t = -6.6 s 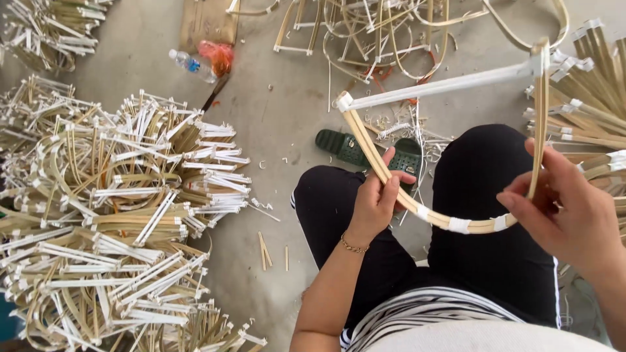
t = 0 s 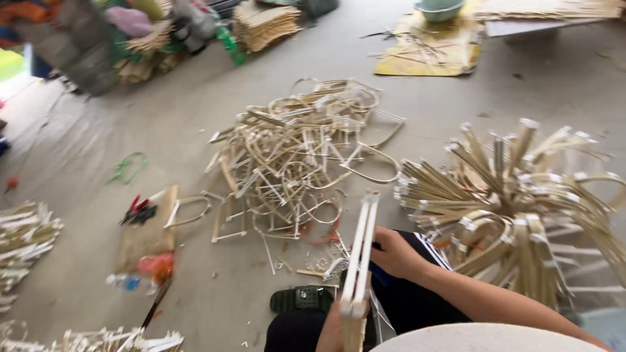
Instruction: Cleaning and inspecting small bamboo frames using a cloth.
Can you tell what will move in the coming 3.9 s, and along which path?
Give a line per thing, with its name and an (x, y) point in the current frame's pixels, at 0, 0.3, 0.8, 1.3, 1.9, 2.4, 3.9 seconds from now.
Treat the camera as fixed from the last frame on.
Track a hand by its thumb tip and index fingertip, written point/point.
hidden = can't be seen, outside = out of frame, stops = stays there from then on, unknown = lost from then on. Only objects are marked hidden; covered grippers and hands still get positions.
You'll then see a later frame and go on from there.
U-shaped bamboo frame: hidden (327, 264) (348, 275) (349, 274) (325, 272) (339, 264) (333, 325)
blue cloth: (379, 266) (349, 291) (367, 295) (368, 230) (400, 221) (358, 300) outside
right hand: (359, 251)/(354, 247) (345, 290)/(343, 263) (345, 274)/(340, 259) (345, 231)/(351, 206) (399, 212)/(392, 207) (347, 296)/(353, 282) outside

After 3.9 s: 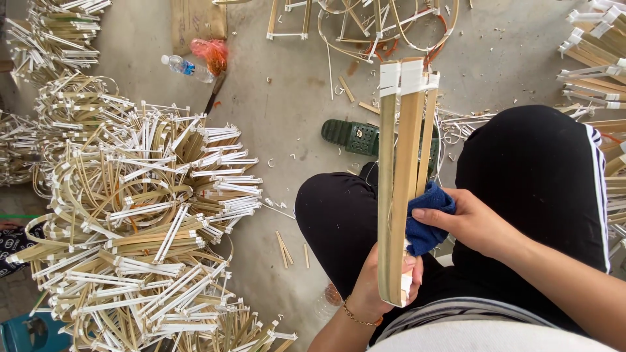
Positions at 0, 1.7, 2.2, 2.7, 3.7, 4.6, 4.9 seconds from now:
U-shaped bamboo frame: (403, 176) (368, 142) outside hidden hidden hidden hidden
U-shaped bamboo frame: hidden hidden hidden hidden (462, 178) (541, 175) (455, 194)
blue cloth: (428, 217) outside hidden hidden hidden hidden hidden
left hand: (410, 259)/(415, 242) (406, 209)/(414, 185) outside (455, 163)/(465, 157) (388, 194)/(384, 173) (439, 248)/(430, 218) (382, 187)/(378, 168)
right hand: (419, 214)/(413, 217) outside unknown

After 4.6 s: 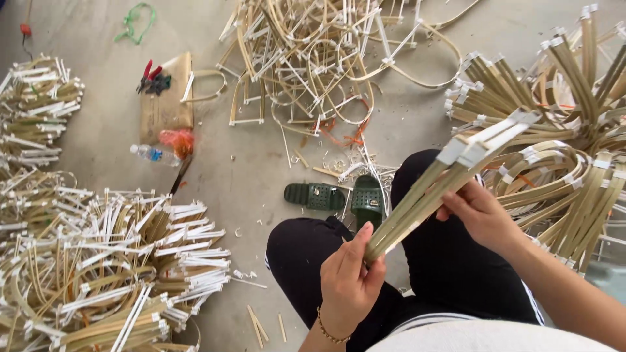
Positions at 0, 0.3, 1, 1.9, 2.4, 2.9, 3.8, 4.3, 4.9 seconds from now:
U-shaped bamboo frame: (445, 186) (393, 215) (358, 216) hidden hidden hidden hidden hidden hidden
U-shaped bamboo frame: hidden hidden hidden hidden (432, 117) (356, 183) (370, 200) (383, 203) (418, 192)
left hand: (381, 252)/(367, 224) (332, 213)/(328, 200) (294, 230)/(270, 216) (324, 225)/(308, 212) (358, 208)/(342, 188) (323, 211)/(318, 203) (326, 212)/(325, 196) (328, 216)/(327, 199) (335, 227)/(330, 217)
right hand: (447, 195)/(436, 190) (454, 245)/(446, 224) (402, 218)/(394, 198) (502, 153)/(510, 151) (469, 104)/(471, 91) (399, 159)/(410, 154) (410, 209)/(419, 197) (436, 220)/(430, 190) (475, 171)/(476, 146)

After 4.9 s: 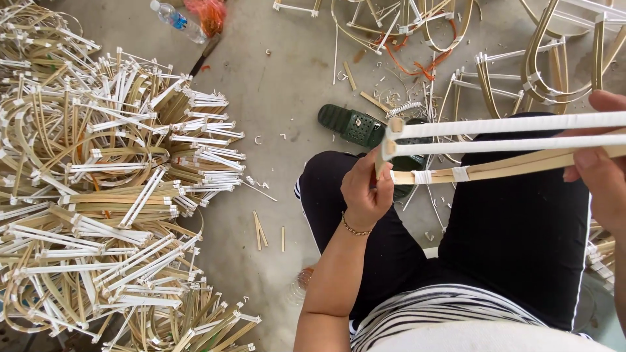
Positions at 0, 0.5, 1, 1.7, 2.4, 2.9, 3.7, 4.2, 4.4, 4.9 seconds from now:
U-shaped bamboo frame: (499, 152) (374, 2) hidden hidden hidden hidden hidden hidden hidden hidden
U-shaped bamboo frame: (565, 54) (565, 54) (594, 62) (524, 38) (562, 163) (553, 177) (497, 149) (550, 135) (553, 162) (535, 134)
blue cloth: hidden hidden hidden hidden hidden hidden outside (619, 236) (498, 195) (522, 129)
left hand: (384, 165)/(382, 152) (368, 156)/(333, 131) (411, 152)/(409, 140) (451, 147)/(435, 117) (466, 247)/(464, 206) (472, 278)/(459, 255) (459, 203)/(474, 189) (475, 206)/(491, 190) (467, 206)/(483, 191) (452, 206)/(469, 187)
right hand: (579, 145)/(595, 113) outside (546, 88)/(558, 82) outside/(620, 115) (565, 140)/(536, 131) (531, 148)/(504, 141) outside outside (509, 198)/(500, 184) (532, 146)/(530, 124)

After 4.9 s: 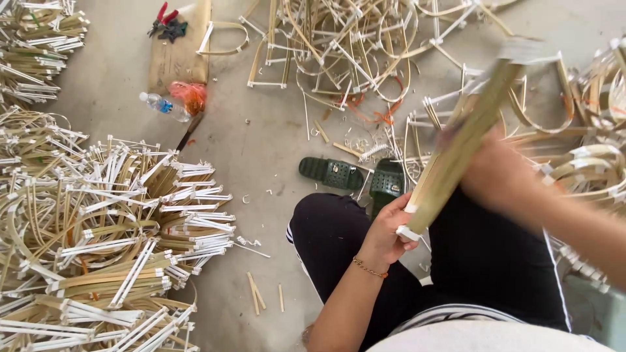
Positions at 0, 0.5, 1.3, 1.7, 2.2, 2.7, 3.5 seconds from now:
U-shaped bamboo frame: (465, 142) (442, 133) (504, 192) (465, 150) (439, 152) (456, 148) (392, 163)
blue cloth: (448, 137) (469, 113) (432, 175) (436, 163) (431, 118) (411, 180) (404, 170)
left hand: (414, 213)/(426, 195) (409, 211)/(419, 196) (415, 208)/(426, 191) (421, 212)/(425, 191) (412, 211)/(420, 184) (411, 199)/(417, 188) (398, 190)/(405, 187)
right hand: (465, 151)/(459, 135) (455, 165)/(435, 152) (439, 181)/(435, 166) (440, 145)/(469, 128) (425, 133)/(444, 106) (412, 173)/(416, 158) (395, 163)/(396, 151)

